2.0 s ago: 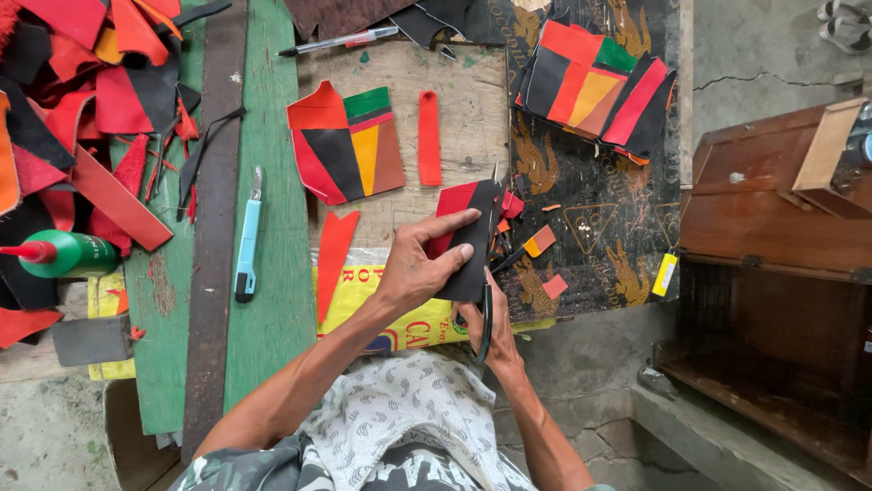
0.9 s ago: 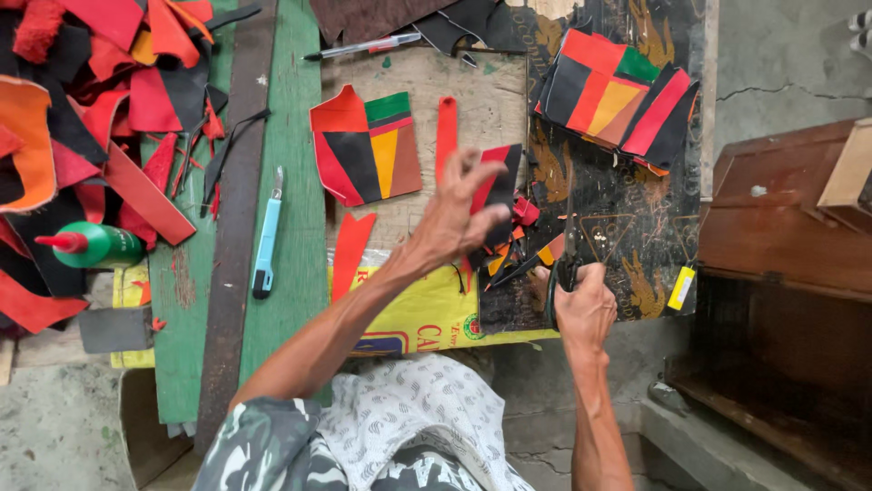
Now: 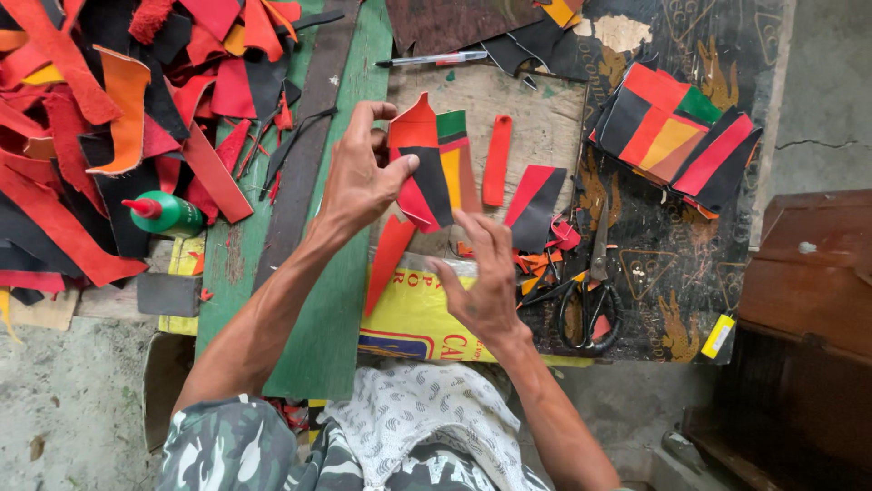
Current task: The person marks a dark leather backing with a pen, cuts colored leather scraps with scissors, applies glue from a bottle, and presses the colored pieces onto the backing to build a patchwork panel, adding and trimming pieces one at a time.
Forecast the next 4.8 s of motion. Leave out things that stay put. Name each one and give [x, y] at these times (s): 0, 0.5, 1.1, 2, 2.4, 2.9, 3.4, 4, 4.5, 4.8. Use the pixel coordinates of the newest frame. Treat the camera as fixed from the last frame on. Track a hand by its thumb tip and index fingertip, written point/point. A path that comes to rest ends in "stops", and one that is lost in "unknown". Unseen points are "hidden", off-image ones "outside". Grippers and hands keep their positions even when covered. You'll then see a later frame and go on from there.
patchwork panel with red edge and black center: [433, 164] [440, 245] [457, 247] [486, 262] [514, 233] [585, 207] [577, 197] [581, 209] [610, 175] [630, 127]
left hand: [411, 160]/[391, 115] [450, 226]/[445, 211] [451, 235]/[458, 228] [506, 234]/[517, 230] [539, 209]/[555, 207] [618, 188]/[629, 175] [609, 191]/[636, 163] [634, 181]/[669, 175] [719, 101]/[747, 60] [721, 16]/[695, 24]
right hand: [436, 258]/[459, 221] [478, 232]/[481, 218] [482, 243]/[471, 227] [517, 250]/[517, 233] [564, 238]/[564, 209] [636, 220]/[639, 189] [639, 196]/[635, 175] [627, 187]/[629, 175] [714, 169]/[718, 144] [779, 148]/[789, 121]

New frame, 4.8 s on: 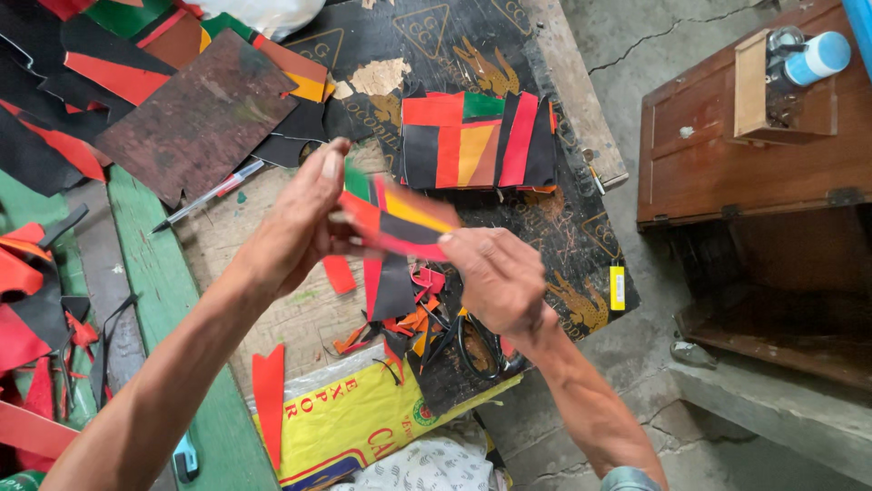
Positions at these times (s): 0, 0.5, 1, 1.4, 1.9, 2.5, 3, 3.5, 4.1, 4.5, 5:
patchwork panel with red edge and black center: [398, 218] [446, 140] [473, 118] [459, 132] stops
narrow orange-red leather strip: [338, 271] [338, 271] [338, 271] [338, 271] [338, 271] [352, 268] [374, 304] [363, 302] [381, 274] [395, 258] [397, 252]
left hand: [338, 169]/[353, 151] [406, 135]/[407, 101] [423, 82]/[413, 35] [411, 122]/[396, 102] [354, 129]/[340, 118] [297, 240]/[309, 229] [346, 291]/[353, 271] [352, 281]/[352, 272] [348, 273]/[340, 277] [375, 257]/[341, 270] [380, 232]/[366, 238]
right hand: [469, 250]/[451, 235] [483, 178]/[486, 150] [512, 117]/[528, 100] [489, 137]/[506, 112] [480, 191]/[485, 182] [365, 287]/[371, 267] [351, 264]/[355, 258] [352, 274]/[352, 260] [376, 245]/[378, 229] [372, 253]/[381, 247] [409, 226]/[406, 227]

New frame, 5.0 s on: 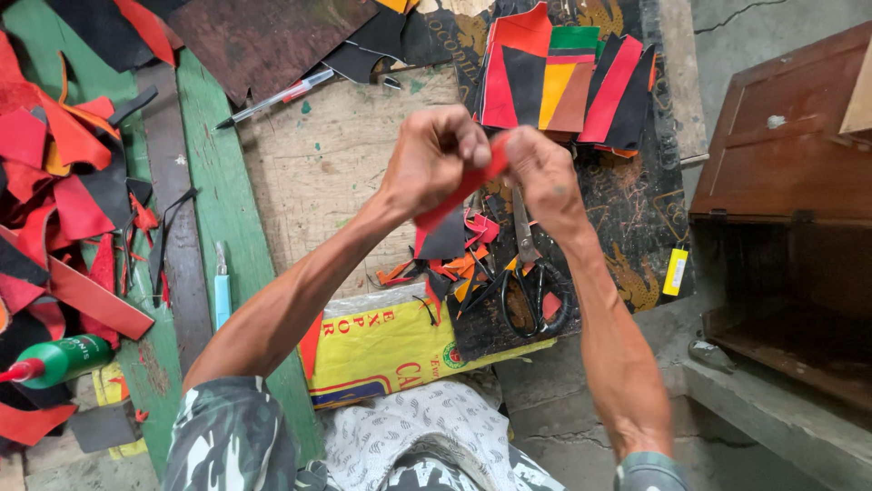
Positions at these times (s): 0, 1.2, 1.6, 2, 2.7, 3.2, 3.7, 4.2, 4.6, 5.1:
narrow orange-red leather strip: [466, 183] [533, 105] [527, 111] [522, 131] [483, 93] [584, 71] [629, 35] [645, 16] [637, 4] outside
left hand: [471, 150]/[460, 153] [533, 132]/[542, 73] [528, 146]/[518, 77] [522, 162]/[522, 96] [471, 121]/[491, 64] [568, 96]/[606, 34] outside outside [639, 23]/[637, 7] [635, 29]/outside
right hand: [509, 147]/[501, 149] [531, 167]/[560, 150] [539, 168]/[548, 159] [536, 186]/[541, 174] [605, 109]/[607, 93] [597, 128]/[600, 101] [622, 69]/[638, 50] [649, 50]/[648, 43] [628, 59]/[650, 38] [645, 59]/[652, 52]

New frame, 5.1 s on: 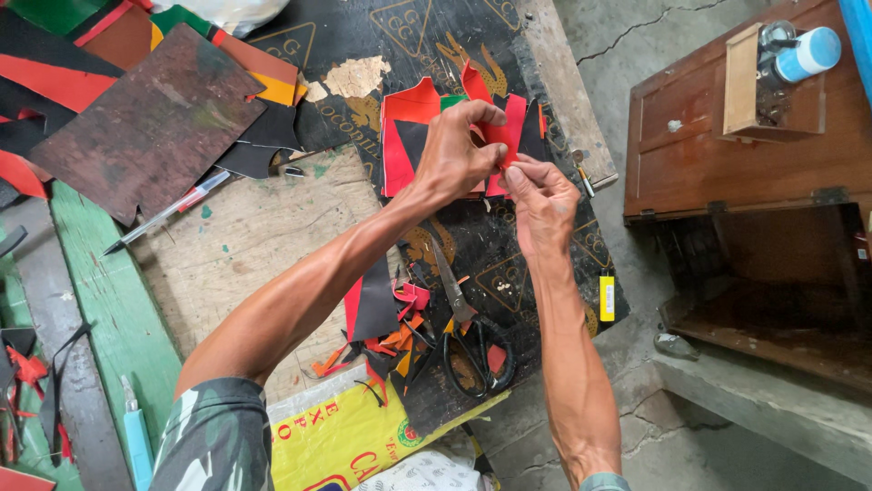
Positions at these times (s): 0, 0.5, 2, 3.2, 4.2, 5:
narrow orange-red leather strip: [490, 120] [480, 131] [475, 147] [505, 142] [494, 147] [494, 147]
left hand: [499, 147]/[499, 121] [491, 160]/[493, 147] [492, 180]/[498, 165] [496, 106]/[513, 92] [446, 80]/[458, 70] [358, 281]/[354, 269]
right hand: [515, 172]/[521, 164] [511, 173]/[527, 164] [489, 195]/[508, 162] [510, 163]/[517, 156] [518, 169]/[519, 157] [390, 314]/[412, 263]

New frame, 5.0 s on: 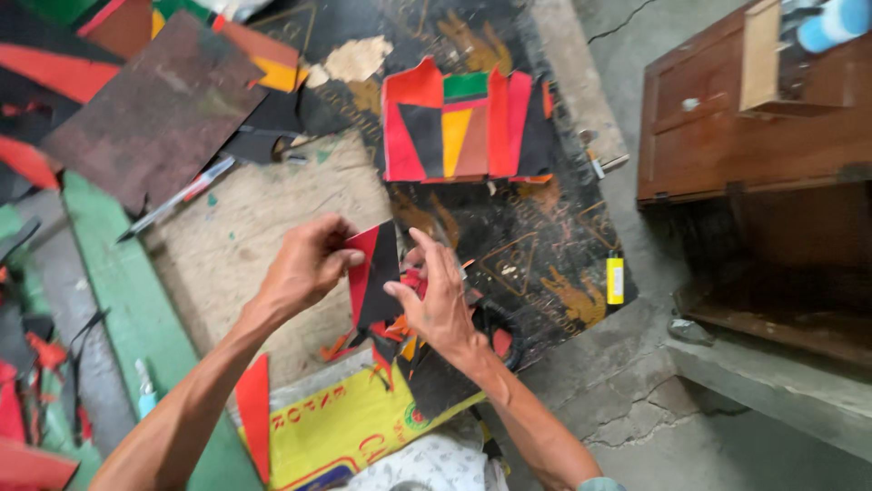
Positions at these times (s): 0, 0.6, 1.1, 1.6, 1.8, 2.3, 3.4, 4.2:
red and black leather piece: [373, 273] [547, 111] [530, 114] [529, 119] [528, 118] [522, 102] [532, 118] [532, 118]
tapered orange leather scrap with notched end: [253, 409] hidden hidden hidden hidden hidden hidden [290, 391]
left hand: [360, 255]/[357, 243] [487, 150]/[486, 94] [482, 150]/[495, 94] [489, 153]/[496, 98] [489, 153]/[495, 98] [474, 143]/[486, 90] [221, 445]/[211, 418] outside
right hand: [392, 286]/[413, 235] [552, 104]/[564, 74] [522, 109]/[543, 73] [515, 119]/[547, 86] [512, 126]/[545, 92] [496, 121]/[497, 76] [334, 385]/[324, 371] [162, 425]/[148, 422]

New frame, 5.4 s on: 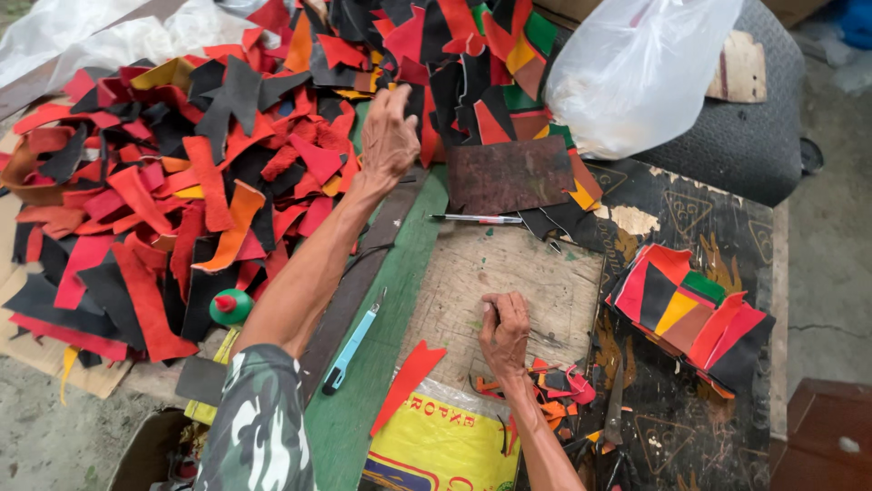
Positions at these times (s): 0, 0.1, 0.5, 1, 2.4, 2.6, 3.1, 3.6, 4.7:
dark brown rectangular sheet: [511, 176] [511, 176] [527, 166] [478, 62] hidden hidden hidden hidden hidden
patchwork panel with black edge and orange triangle: [504, 117] [504, 117] [504, 117] [504, 117] [470, 336] [452, 336] stops
left hand: [418, 112]/[411, 78] [456, 132]/[454, 114] [500, 167]/[504, 118] [445, 60]/[439, 2] [377, 371]/[378, 334] [394, 383]/[407, 355] [390, 401]/[400, 379] [382, 397]/[386, 367] [376, 409]/[378, 380]
right hand: [491, 305]/[487, 299] [494, 305]/[490, 299] [584, 203]/[602, 187] [593, 168]/[632, 132] [479, 399]/[501, 351] [475, 399]/[491, 352] [467, 396]/[478, 361] [444, 394]/[457, 359] [449, 400]/[461, 369]

